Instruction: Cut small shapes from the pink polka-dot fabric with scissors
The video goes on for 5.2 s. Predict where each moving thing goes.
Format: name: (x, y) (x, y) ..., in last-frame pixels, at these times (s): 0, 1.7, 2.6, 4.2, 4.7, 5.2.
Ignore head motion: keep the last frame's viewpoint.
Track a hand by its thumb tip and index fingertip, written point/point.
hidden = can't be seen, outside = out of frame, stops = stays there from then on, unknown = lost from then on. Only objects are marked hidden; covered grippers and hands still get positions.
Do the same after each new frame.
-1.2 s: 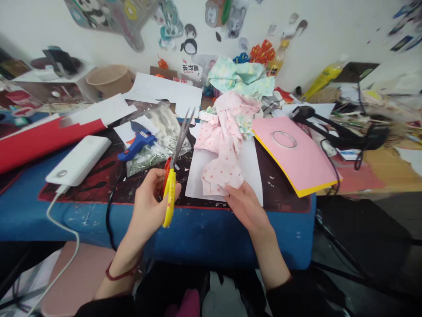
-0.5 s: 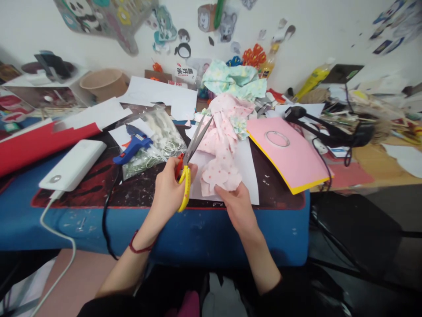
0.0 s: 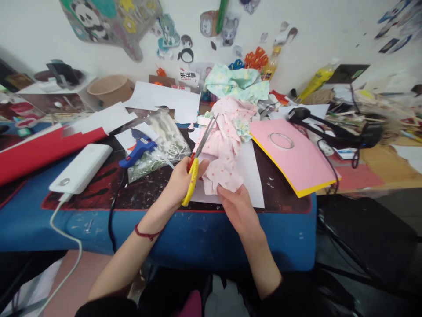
scissors with yellow and red handles: (196, 159) (206, 172) (210, 172) (222, 178) (222, 180) (223, 183)
small pink polka-dot fabric piece: (222, 176) (247, 196) (244, 198) (245, 203) stops
left hand: (209, 161)/(197, 169) (214, 173)/(200, 171) (216, 178)/(200, 175) (232, 184)/(211, 182) (227, 184)/(210, 184) unknown
right hand: (218, 184)/(223, 162) (254, 189)/(247, 184) (250, 190)/(245, 185) (248, 195)/(242, 193) (244, 197)/(238, 196) (245, 197)/(240, 196)

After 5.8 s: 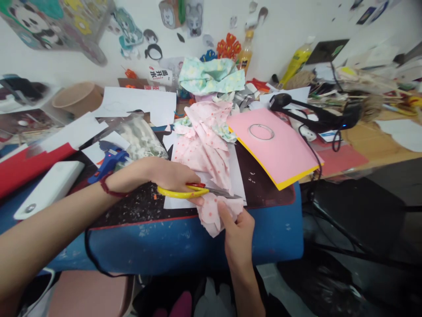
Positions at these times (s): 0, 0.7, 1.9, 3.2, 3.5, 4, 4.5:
scissors with yellow and red handles: (203, 189) (190, 139) (164, 165) stops
large pink polka-dot fabric: (206, 141) (206, 141) (207, 98) (208, 77) stops
small pink polka-dot fabric piece: (219, 212) (234, 203) (256, 126) (245, 130) (246, 132) (243, 133) (241, 133)
left hand: (199, 200)/(194, 198) (189, 158)/(181, 156) (191, 68)/(193, 69) (211, 137)/(211, 130) (190, 126)/(188, 118) (181, 121)/(176, 113) unknown
right hand: (218, 202)/(216, 201) (237, 202)/(237, 195) (262, 125)/(261, 121) (248, 127)/(251, 126) (248, 129)/(251, 128) (245, 129)/(248, 128) (241, 130)/(244, 128)

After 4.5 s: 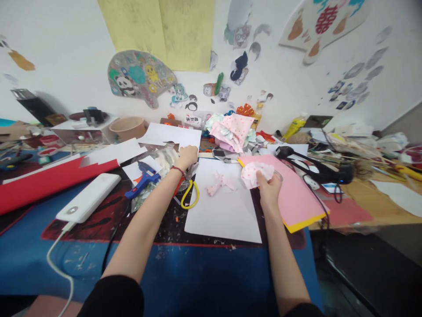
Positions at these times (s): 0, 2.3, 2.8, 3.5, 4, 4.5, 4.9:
scissors with yellow and red handles: (191, 188) (225, 172) (213, 141) (189, 118) (187, 111) stops
small pink polka-dot fabric piece: (256, 173) hidden hidden (232, 112) (217, 119) (215, 115) (218, 112)

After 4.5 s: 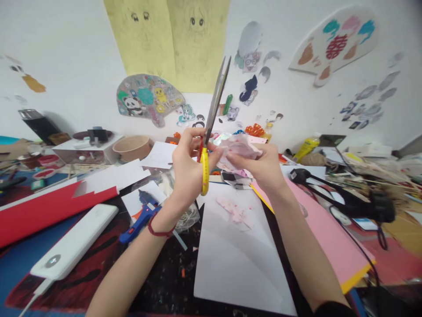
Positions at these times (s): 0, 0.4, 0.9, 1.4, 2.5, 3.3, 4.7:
scissors with yellow and red handles: (206, 146) (206, 144) (218, 151) (214, 150) (211, 149) stops
small pink polka-dot fabric piece: (237, 150) (242, 146) (244, 153) (243, 150) (246, 150) (245, 150) (242, 153)
left hand: (227, 150)/(209, 139) (227, 152)/(213, 141) (235, 161)/(223, 148) (235, 161)/(222, 146) (235, 158)/(218, 145) (233, 158)/(219, 146) (232, 153)/(217, 143)
right hand: (227, 156)/(230, 155) (234, 147)/(237, 152) (250, 135)/(249, 140) (253, 147)/(242, 141) (240, 150)/(244, 156) (237, 155)/(241, 158) (230, 158)/(235, 158)

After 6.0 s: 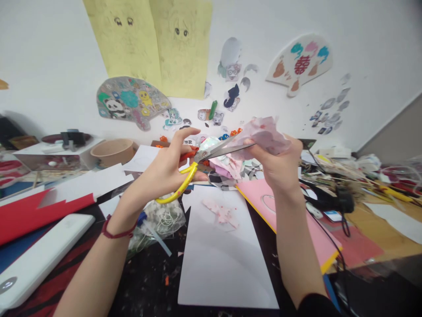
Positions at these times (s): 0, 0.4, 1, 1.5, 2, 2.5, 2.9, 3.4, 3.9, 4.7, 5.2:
small pink polka-dot fabric piece: (264, 137) (265, 137) (266, 136) (269, 134) (275, 131) (276, 131) (276, 131) (269, 132) (266, 133) (271, 132) (273, 132)
left hand: (208, 179)/(198, 134) (208, 174)/(200, 135) (209, 175)/(201, 135) (209, 175)/(201, 134) (211, 175)/(203, 133) (213, 173)/(203, 132) (210, 172)/(201, 131) (211, 172)/(202, 133) stops
right hand: (244, 142)/(253, 146) (245, 143)/(255, 148) (248, 141)/(255, 145) (250, 139)/(257, 143) (251, 134)/(260, 130) (252, 133)/(265, 120) (253, 133)/(261, 121) (249, 134)/(258, 123) (246, 136)/(255, 124) (249, 134)/(255, 128) (250, 134)/(262, 118)

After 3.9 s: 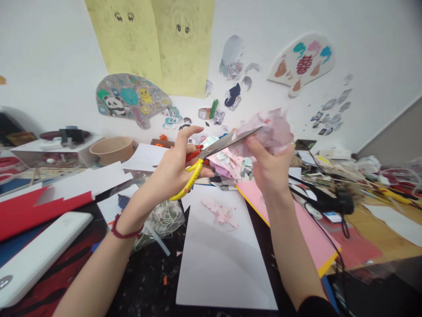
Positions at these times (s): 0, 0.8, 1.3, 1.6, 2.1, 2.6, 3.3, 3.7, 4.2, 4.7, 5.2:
scissors with yellow and red handles: (201, 158) (201, 158) (202, 159) (203, 159) (203, 158) (203, 158) (193, 150) (189, 151) (183, 146) (178, 145) (181, 147)
small pink polka-dot fabric piece: (269, 132) (274, 132) (276, 131) (277, 130) (278, 131) (280, 131) (231, 150) (229, 150) (226, 153) (219, 154) (225, 151)
left hand: (214, 172)/(202, 133) (215, 171)/(204, 134) (214, 171)/(204, 134) (216, 172)/(205, 135) (216, 172)/(206, 135) (211, 174)/(202, 134) (219, 159)/(202, 135) (217, 157)/(198, 137) (209, 148)/(195, 133) (213, 152)/(185, 127) (215, 151)/(188, 131)
right hand: (248, 135)/(258, 122) (251, 133)/(257, 127) (252, 133)/(265, 117) (253, 134)/(264, 121) (253, 133)/(267, 115) (256, 132)/(266, 120) (218, 155)/(221, 143) (213, 160)/(216, 148) (220, 154)/(218, 148) (212, 165)/(214, 147) (209, 157)/(218, 147)

